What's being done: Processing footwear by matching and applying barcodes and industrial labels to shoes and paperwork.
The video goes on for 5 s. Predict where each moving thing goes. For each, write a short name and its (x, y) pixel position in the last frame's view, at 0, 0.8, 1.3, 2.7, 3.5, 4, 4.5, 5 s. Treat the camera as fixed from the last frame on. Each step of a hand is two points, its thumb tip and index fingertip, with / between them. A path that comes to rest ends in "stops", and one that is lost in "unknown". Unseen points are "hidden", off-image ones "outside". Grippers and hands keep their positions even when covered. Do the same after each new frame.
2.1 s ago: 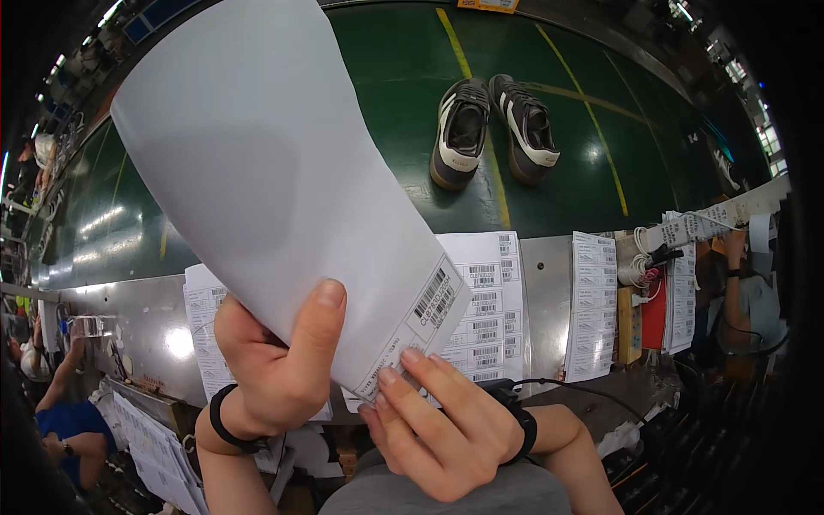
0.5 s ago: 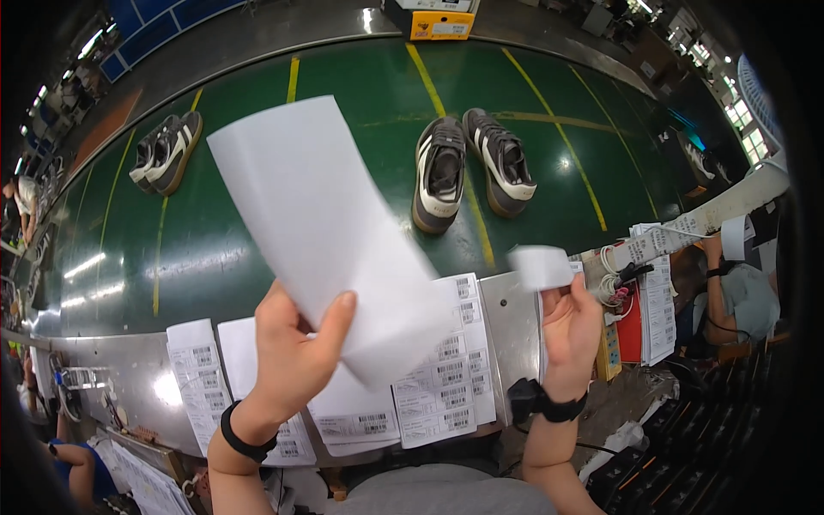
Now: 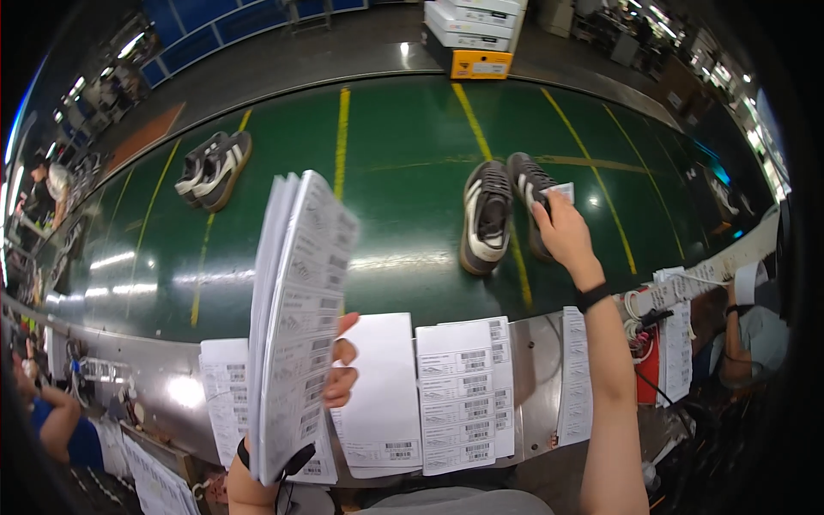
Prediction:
folded stack of barcode label sheets: (299, 322) (378, 325) (460, 364) (490, 385) (482, 394) (415, 387) (357, 413) (427, 380)
white barcode label: (560, 193) (613, 199) stops
left hand: (262, 325)/(354, 325) (380, 402)/(298, 311) (456, 419)/(430, 333) (490, 409)/(488, 340) (498, 406)/(477, 340) (404, 477)/(396, 385) outside/(340, 470) (423, 449)/(366, 371)
right hand: (539, 206)/(551, 192) (396, 441)/(416, 400) outside/(330, 511) (363, 514)/(353, 505) outside/(553, 473) (445, 464)/(465, 397) (407, 461)/(483, 359) (425, 483)/(475, 369)

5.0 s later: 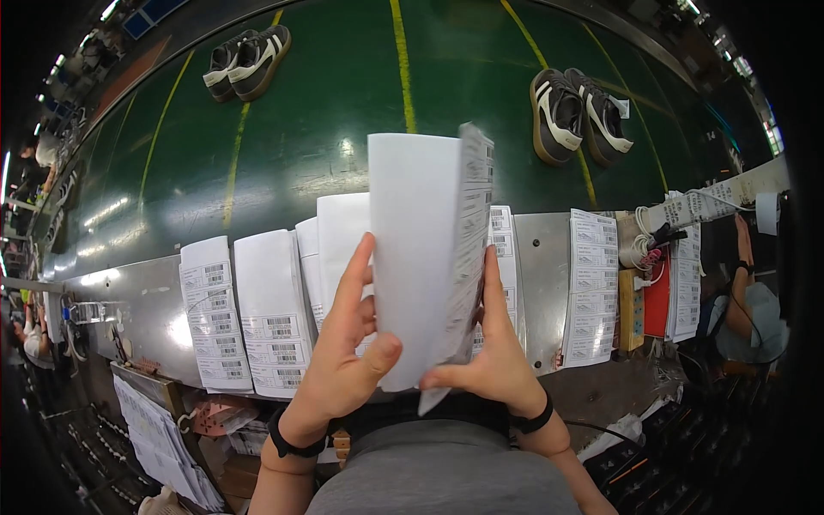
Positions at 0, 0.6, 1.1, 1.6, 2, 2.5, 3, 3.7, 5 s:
folded stack of barcode label sheets: (429, 257) (276, 278) (274, 284) stops
grey sneaker with white stripes: (260, 63) (260, 63) (260, 63) (260, 63) (260, 63) (260, 63) (260, 63) (260, 63) (399, 108)
grey sneaker with white stripes: (227, 67) (227, 67) (227, 67) (227, 67) (227, 67) (227, 67) (227, 67) (269, 48) (356, 77)
left hand: (420, 345)/(355, 238) (300, 327)/(306, 288) (407, 368)/(412, 357) (355, 335)/(355, 322) (374, 336)/(369, 322) (497, 385)/(494, 372) (417, 305)/(416, 284) (276, 54)/(262, 50) (420, 150)/(405, 136)
right hand: (422, 391)/(485, 251) (476, 322)/(490, 271) (350, 421)/(306, 412) (360, 420)/(331, 405) (381, 415)/(343, 407) (381, 430)/(365, 407) (518, 272)/(524, 240) (518, 314)/(536, 271) (432, 102)/(432, 89)

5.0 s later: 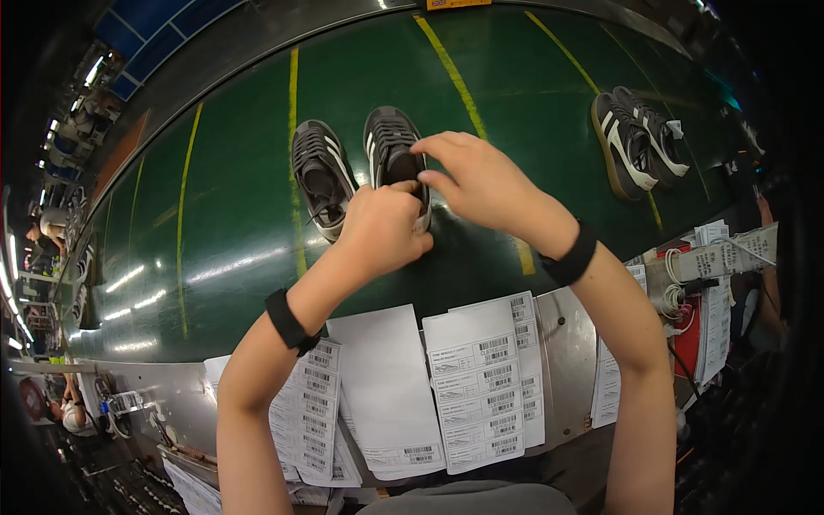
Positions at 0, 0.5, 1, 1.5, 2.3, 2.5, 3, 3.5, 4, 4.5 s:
folded stack of barcode label sheets: (306, 409) (306, 409) (306, 409) (306, 409) (306, 409) (306, 409) (313, 409) (313, 457) (336, 460) (315, 406)
grey sneaker with white stripes: (395, 161) (421, 328) (431, 315) (427, 268) (462, 173) stops
grey sneaker with white stripes: (322, 178) (322, 178) (322, 178) (322, 178) (376, 341) (376, 329) (391, 208) stops
left hand: (426, 239)/(406, 222) (448, 417)/(414, 393) (479, 455)/(449, 430) (487, 404)/(473, 375) (423, 448)/(378, 430) (404, 437)/(381, 402) (291, 410)/(279, 388) (325, 498)/(306, 464) (352, 507)/(317, 466) (325, 471)/(307, 458)
right hand: (431, 183)/(427, 165) (416, 290)/(419, 274) (419, 281)/(431, 290) (456, 255)/(443, 255) (389, 276)/(385, 273) (376, 254)/(366, 253) (387, 397)/(401, 383) (348, 430)/(335, 406) (362, 447)/(354, 431) (374, 500)/(369, 510)

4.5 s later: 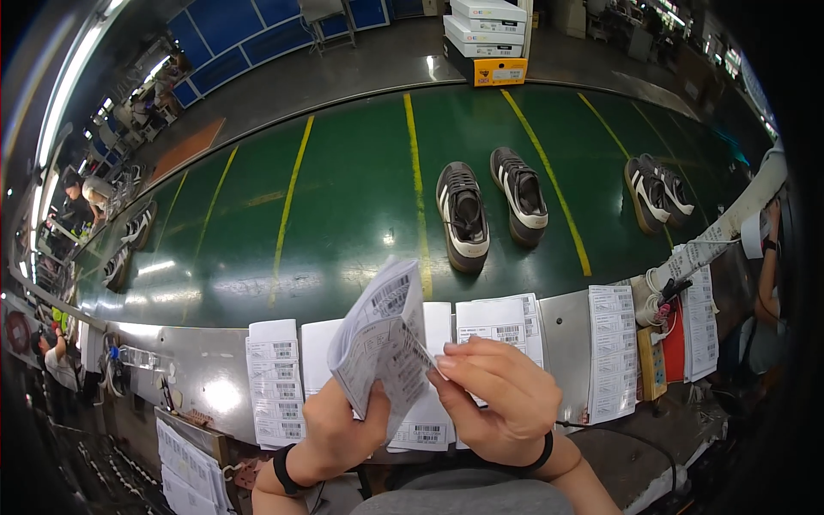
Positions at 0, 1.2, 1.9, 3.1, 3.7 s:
folded stack of barcode label sheets: (382, 341) (305, 352) stops
white barcode label: (422, 354) (573, 162) (542, 147) (518, 153) (407, 224)
grey sneaker with white stripes: (519, 196) (519, 196) (513, 215) (530, 265) (517, 209)
grey sneaker with white stripes: (462, 216) (474, 193) (386, 216) (386, 216) (442, 322)
left hand: (383, 390)/(374, 371) (489, 254)/(476, 232) (513, 289)/(505, 260) (422, 275)/(416, 222) (463, 379)/(435, 353)
right hand: (439, 382)/(447, 362) (563, 192)/(570, 156) (531, 226)/(546, 171) (536, 196)/(551, 136) (455, 276)/(430, 212)

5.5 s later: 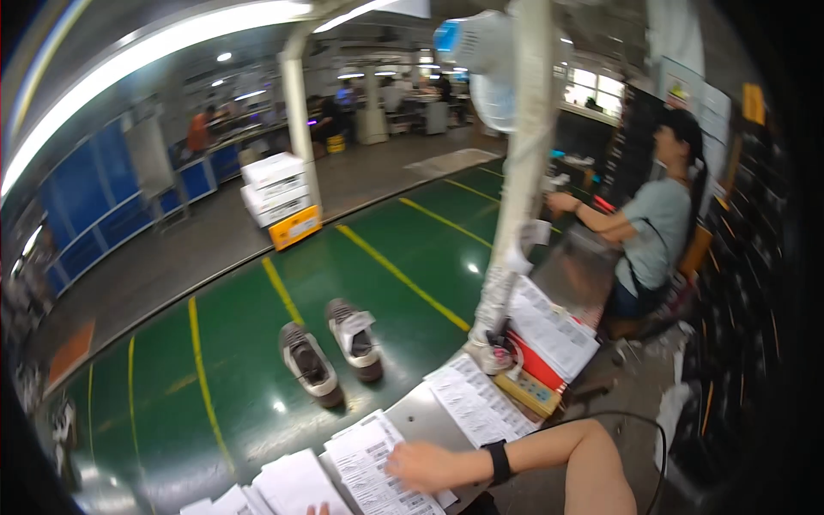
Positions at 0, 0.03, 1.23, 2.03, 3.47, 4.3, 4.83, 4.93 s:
right hand: (405, 488)/(390, 471) (410, 494)/(394, 476) (447, 496)/(450, 463) (449, 482)/(437, 449) outside outside (309, 467)/(307, 449) (353, 457)/(352, 443)

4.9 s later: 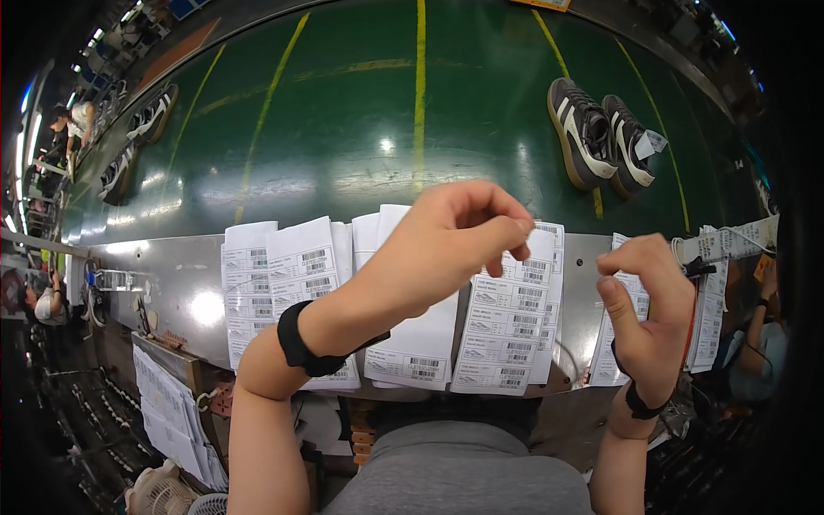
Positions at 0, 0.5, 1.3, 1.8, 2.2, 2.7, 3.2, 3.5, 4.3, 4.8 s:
left hand: (528, 234)/(530, 239) (407, 372)/(414, 337) (437, 392)/(459, 352) unknown
right hand: (595, 288)/(609, 269) (535, 368)/(550, 317) (539, 345)/(544, 322) (522, 348)/(538, 310) (521, 350)/(534, 312) (506, 327)/(511, 309) (492, 321)/(501, 308) stops

